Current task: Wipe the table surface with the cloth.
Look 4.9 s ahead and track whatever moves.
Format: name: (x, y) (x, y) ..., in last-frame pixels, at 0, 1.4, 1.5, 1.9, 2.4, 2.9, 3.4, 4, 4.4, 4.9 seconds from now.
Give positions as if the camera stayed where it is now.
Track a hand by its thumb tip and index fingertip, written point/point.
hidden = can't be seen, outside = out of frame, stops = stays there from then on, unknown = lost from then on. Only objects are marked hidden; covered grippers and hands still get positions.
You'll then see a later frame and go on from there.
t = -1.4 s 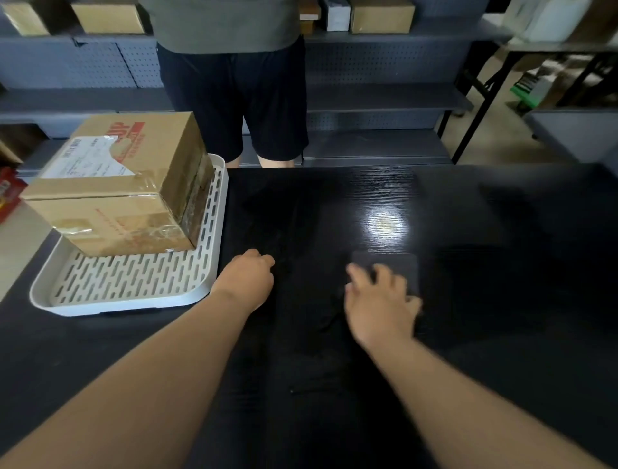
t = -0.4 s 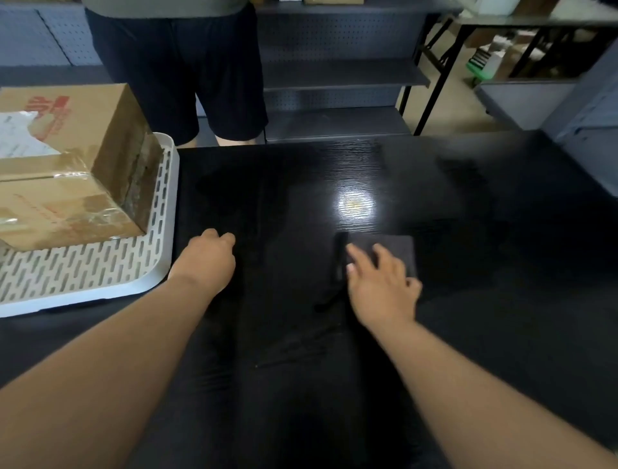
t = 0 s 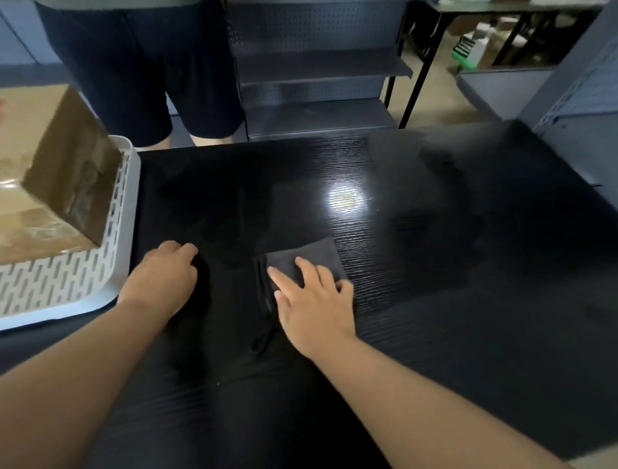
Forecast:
dark gray cloth: (304, 278) (395, 149) (408, 140) (429, 140) (424, 193) (437, 223) (353, 278) (266, 312) (355, 252) (370, 226)
left hand: (185, 263)/(189, 250) (343, 187)/(332, 186) (343, 189)/(331, 194) (347, 188)/(334, 193) (343, 192)/(329, 187) (320, 203)/(306, 196) (298, 228)/(286, 218) (242, 245)/(233, 231) (208, 261)/(200, 249) (212, 262)/(206, 248)
right hand: (280, 299)/(273, 283) (380, 150)/(372, 138) (395, 140)/(389, 129) (411, 138)/(409, 127) (402, 194)/(397, 176) (413, 226)/(411, 208) (321, 294)/(325, 272) (235, 333)/(230, 298) (321, 253)/(326, 228) (348, 228)/(346, 206)

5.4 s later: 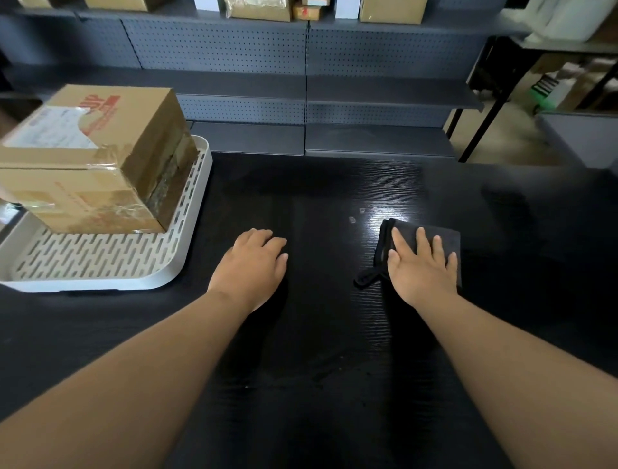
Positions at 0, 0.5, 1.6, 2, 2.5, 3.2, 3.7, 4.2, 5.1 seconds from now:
dark gray cloth: (420, 254) (417, 250) (410, 235) (407, 231) (386, 206) (394, 212) (364, 212) (402, 179) (502, 225)
left hand: (286, 250)/(283, 231) (315, 239)/(311, 222) (323, 238)/(291, 209) (329, 253)/(301, 209) (327, 258)/(301, 214) (328, 258)/(301, 214) (327, 259)/(299, 219) (392, 244)/(369, 194) (405, 249)/(386, 205)
right hand: (395, 249)/(398, 225) (392, 247)/(394, 222) (386, 234)/(386, 210) (384, 230)/(383, 206) (367, 205)/(365, 186) (373, 213)/(372, 195) (339, 213)/(338, 190) (384, 178)/(382, 161) (476, 218)/(478, 201)

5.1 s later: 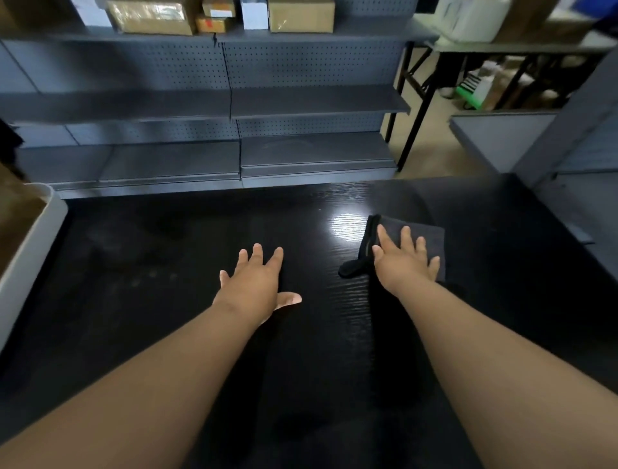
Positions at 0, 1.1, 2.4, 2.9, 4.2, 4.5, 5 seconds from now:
dark gray cloth: (406, 250) (396, 273) (263, 230) (237, 247) (229, 335) (275, 285) (128, 275)
left hand: (298, 294)/(278, 242) (285, 317)/(270, 270) (193, 263)/(184, 239) (184, 273)/(190, 245) (139, 289)/(143, 265) (123, 303)/(124, 285) (73, 259)/(79, 245)
right hand: (378, 244)/(381, 224) (367, 267)/(371, 244) (242, 238)/(236, 219) (206, 246)/(211, 221) (190, 338)/(201, 303) (238, 277)/(255, 252) (81, 305)/(91, 259)

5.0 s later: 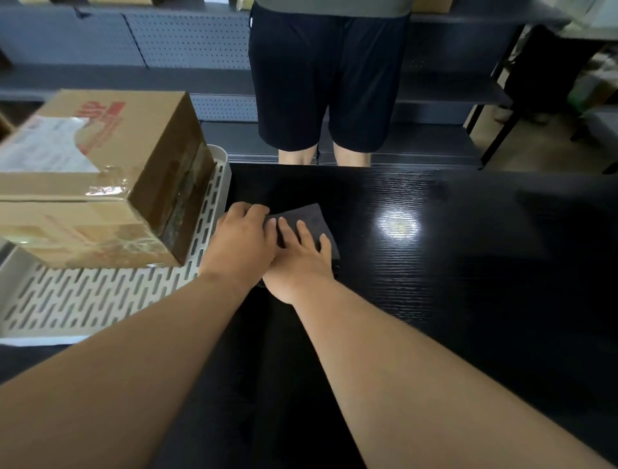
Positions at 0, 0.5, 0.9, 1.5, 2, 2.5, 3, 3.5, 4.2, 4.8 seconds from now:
dark gray cloth: (297, 240) (360, 190) (296, 249) (426, 289) (430, 287) (458, 284) (510, 266) (399, 216) (561, 200) (601, 239)
left hand: (269, 218)/(263, 206) (256, 209)/(253, 200) (264, 210)/(261, 201) (270, 257)/(268, 246) (272, 272)/(271, 255) (277, 268)/(270, 259) (314, 269)/(303, 243) (365, 244)/(360, 224) (424, 238)/(408, 225) (429, 243)/(407, 227)
right hand: (260, 263)/(264, 221) (338, 190)/(336, 173) (265, 267)/(247, 246) (398, 289)/(391, 259) (401, 287)/(396, 258) (427, 278)/(428, 251) (475, 257)/(479, 234) (378, 217)/(369, 196) (539, 198)/(532, 181) (576, 234)/(564, 213)

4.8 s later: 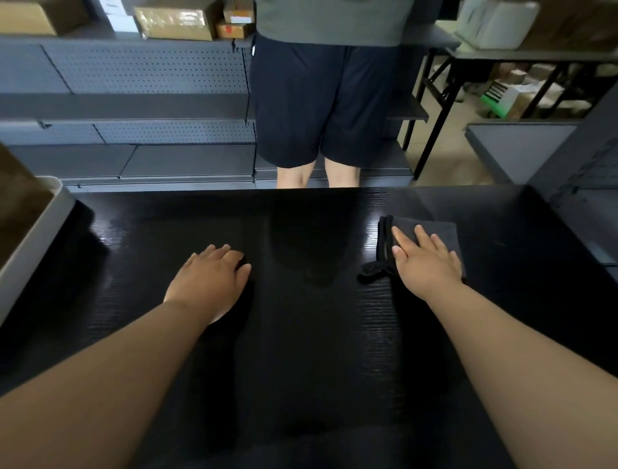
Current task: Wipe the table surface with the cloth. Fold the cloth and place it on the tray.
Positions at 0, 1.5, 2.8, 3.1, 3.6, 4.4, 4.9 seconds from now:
dark gray cloth: (421, 248) (343, 259) (171, 330) (151, 348) (199, 362) outside outside
left hand: (247, 263)/(241, 248) (162, 282)/(165, 263) (70, 285)/(82, 270) (24, 312)/(45, 292) outside outside outside
right hand: (398, 244)/(396, 224) (316, 256)/(321, 236) (149, 358)/(145, 334) (106, 356)/(125, 316) (166, 363)/(187, 323) outside outside

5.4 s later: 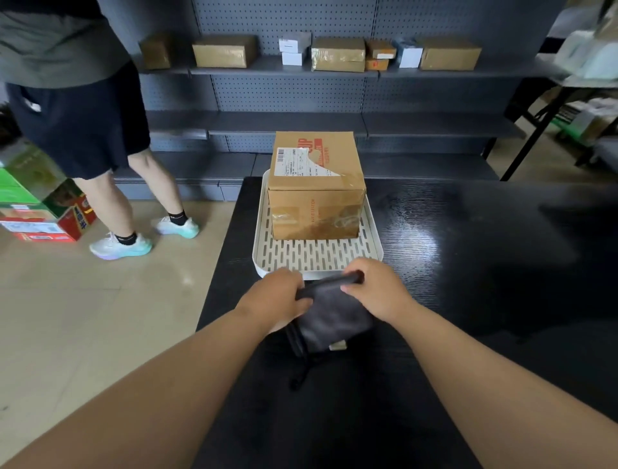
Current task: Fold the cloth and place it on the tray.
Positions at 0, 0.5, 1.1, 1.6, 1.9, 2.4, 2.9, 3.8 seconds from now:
dark gray cloth: (328, 314) (332, 339) (323, 328) (324, 327) (323, 291) (327, 229) (327, 239) (320, 254)
left hand: (311, 296)/(299, 294) (305, 349)/(302, 340) (295, 320)/(304, 304) (303, 335)/(309, 313) (297, 289)/(295, 281) (300, 225)/(297, 217) (309, 236)/(309, 227) (299, 257)/(304, 244)
right hand: (342, 283)/(341, 279) (352, 355)/(347, 342) (343, 308)/(347, 298) (341, 341)/(328, 305) (343, 285)/(332, 272) (353, 222)/(341, 212) (346, 235)/(337, 222) (339, 255)/(333, 244)

